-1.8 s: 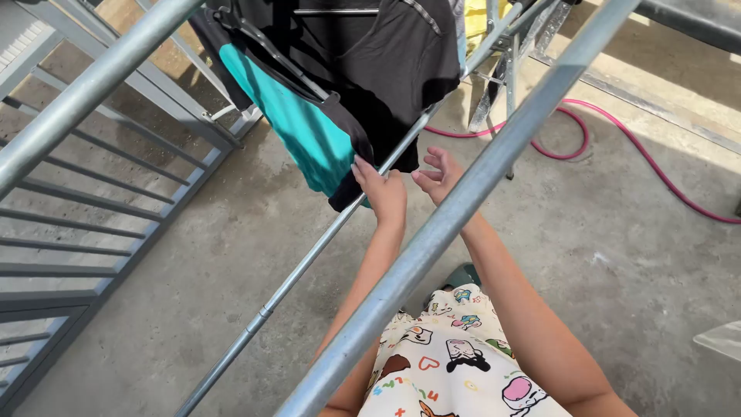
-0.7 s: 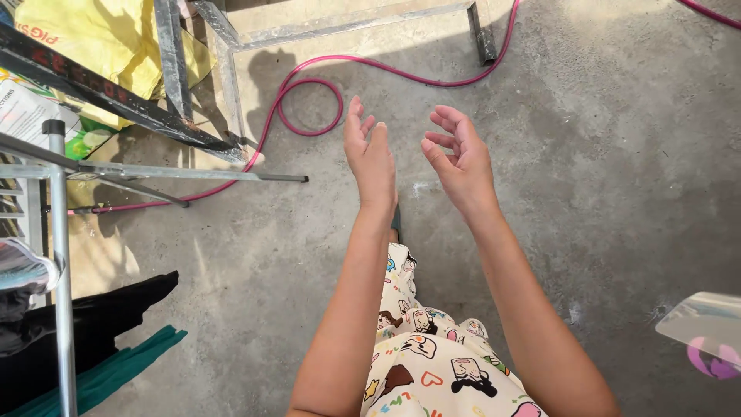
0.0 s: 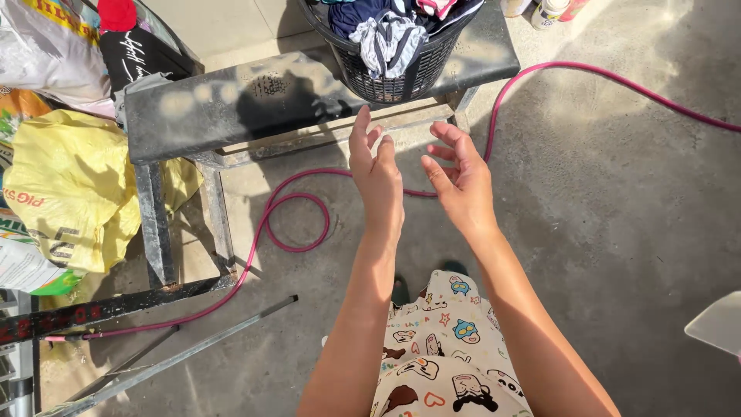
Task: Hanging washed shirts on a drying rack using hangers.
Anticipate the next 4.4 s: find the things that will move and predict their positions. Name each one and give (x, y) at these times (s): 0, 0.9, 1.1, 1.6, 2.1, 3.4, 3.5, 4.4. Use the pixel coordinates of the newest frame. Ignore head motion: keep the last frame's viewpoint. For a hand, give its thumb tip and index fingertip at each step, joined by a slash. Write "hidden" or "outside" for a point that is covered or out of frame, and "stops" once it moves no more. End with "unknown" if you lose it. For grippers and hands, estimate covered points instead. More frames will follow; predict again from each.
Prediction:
navy T-shirt with slogan: (353, 16) (353, 16) (353, 16) (344, 45) outside outside outside (269, 46)
lavender patterned garment: (388, 44) (363, 51) (374, 30) (369, 1) (356, 11) stops
left hand: (386, 140)/(367, 109) (378, 78)/(366, 71) (385, 48)/(382, 42) (348, 64)/(329, 69) (337, 31)/(329, 31) (357, 33)/(329, 12) (335, 20)/(334, 14) (279, 101)/(275, 88)
right hand: (423, 162)/(435, 127) (392, 21)/(382, 9) (385, 36)/(365, 11) (387, 4)/outside (367, 51)/(349, 7) outside outside outside/(296, 22)

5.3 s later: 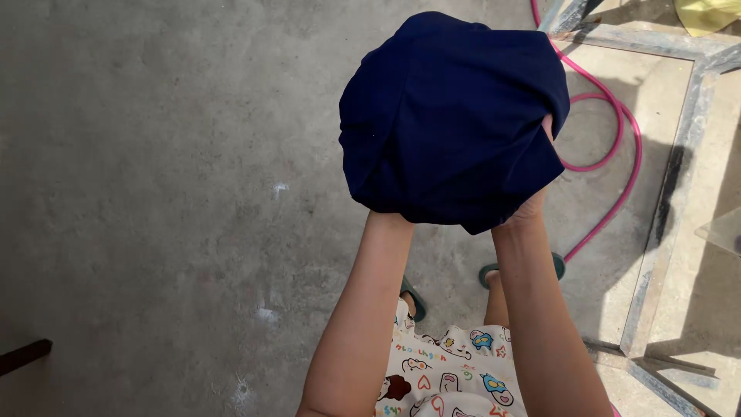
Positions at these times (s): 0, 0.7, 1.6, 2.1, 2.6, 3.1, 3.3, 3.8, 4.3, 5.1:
navy T-shirt with slogan: (452, 122) (197, 102) outside outside outside outside outside outside outside outside
left hand: (383, 138)/(392, 116) (110, 115)/(97, 100) (95, 26)/(89, 14) outside outside outside outside outside outside outside
right hand: (545, 115)/(494, 93) (246, 48)/(247, 49) outside outside outside outside outside outside outside outside

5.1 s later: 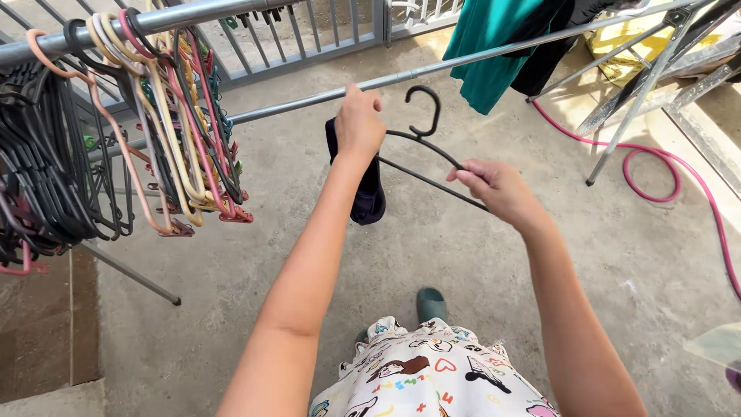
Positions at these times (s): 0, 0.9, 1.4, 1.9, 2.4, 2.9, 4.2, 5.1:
navy T-shirt with slogan: (366, 195) (389, 202) (396, 207) (402, 208) (411, 232) (410, 238) (371, 235) (424, 226)
black plastic hanger: (419, 151) (454, 141) (374, 121) (381, 136) (436, 162) (406, 169) (353, 174) (478, 165)
left hand: (368, 115)/(371, 110) (423, 137)/(414, 126) (353, 127)/(336, 133) (358, 147)/(342, 147) (409, 169)/(402, 157) (384, 179)/(378, 182) (330, 187)/(313, 192) (343, 164)/(329, 161)
right hand: (461, 175)/(454, 183) (429, 201)/(418, 180) (510, 197)/(515, 201) (501, 189)/(511, 212) (460, 159)/(447, 140) (508, 146)/(514, 169) (454, 166)/(451, 168) (499, 182)/(499, 170)

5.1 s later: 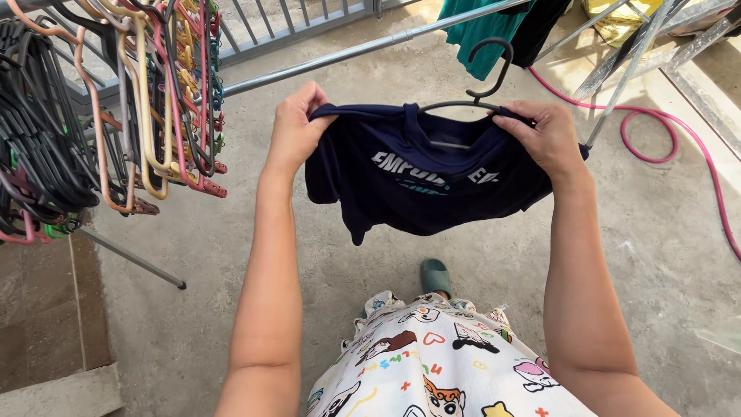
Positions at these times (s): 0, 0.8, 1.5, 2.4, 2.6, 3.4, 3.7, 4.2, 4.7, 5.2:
navy T-shirt with slogan: (423, 176) (419, 201) (374, 184) (347, 193) (346, 195) (352, 196) (369, 204) (430, 196) (517, 174) (552, 160)
black plastic hanger: (475, 110) (427, 134) (341, 115) (293, 123) (290, 125) (283, 135) (369, 131) (451, 101) (559, 61) (678, 43)
left hand: (338, 116)/(324, 114) (425, 144)/(425, 133) (367, 135)/(361, 131) (322, 137)/(307, 138) (320, 138)/(308, 138) (310, 151)/(295, 151) (385, 152)/(365, 147) (457, 121)/(447, 116) (553, 80)/(543, 77) (525, 30)/(553, 8)
right hand: (497, 125)/(497, 113) (443, 143)/(447, 131) (453, 160)/(449, 155) (429, 157)/(434, 158) (439, 160)/(433, 161) (519, 142)/(523, 134) (449, 145)/(450, 121) (513, 121)/(515, 122) (614, 108)/(614, 101) (710, 97)/(716, 101)

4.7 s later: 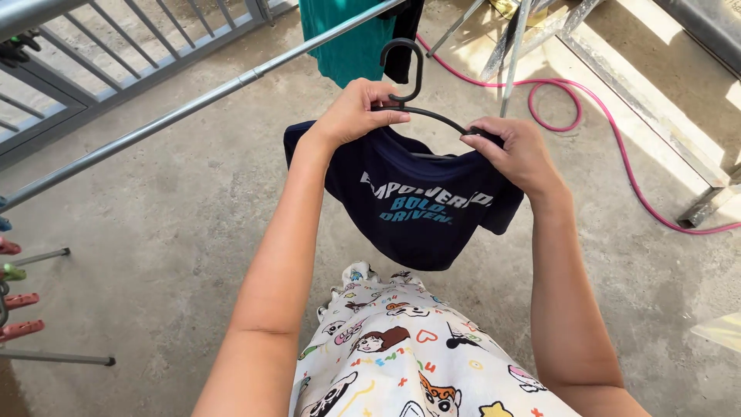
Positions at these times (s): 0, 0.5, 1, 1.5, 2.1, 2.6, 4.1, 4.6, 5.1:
navy T-shirt with slogan: (417, 199) (449, 181) (474, 152) (521, 88) (547, 51) (547, 65) stops
black plastic hanger: (405, 110) (517, 71) (561, 15) outside outside outside hidden hidden hidden
left hand: (408, 125)/(400, 121) (385, 64)/(405, 42) (452, 20)/outside outside (560, 2)/outside (554, 29)/outside outside outside outside
right hand: (469, 146)/(469, 138) (556, 117)/(563, 119) (586, 75)/(588, 84) outside outside (657, 11)/outside outside outside outside

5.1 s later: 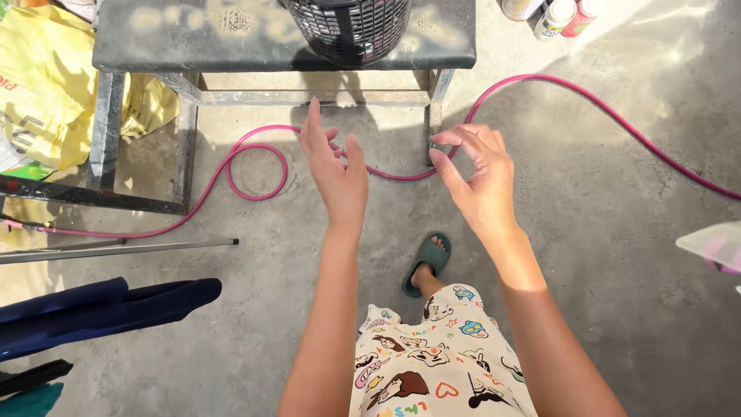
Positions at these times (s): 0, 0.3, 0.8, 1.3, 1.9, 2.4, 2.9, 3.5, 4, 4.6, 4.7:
dark gray graphic T-shirt: hidden outside outside outside outside outside outside (295, 34) (290, 260) outside outside
left hand: (352, 141)/(313, 100) (344, 70)/(305, 34) outside (358, 2)/outside outside (322, 12)/outside outside (255, 84)/(254, 64) (284, 353)/(271, 342) outside outside
right hand: (433, 157)/(440, 142) (422, 72)/(424, 53) outside outside outside outside outside outside (275, 241)/(260, 267) outside outside

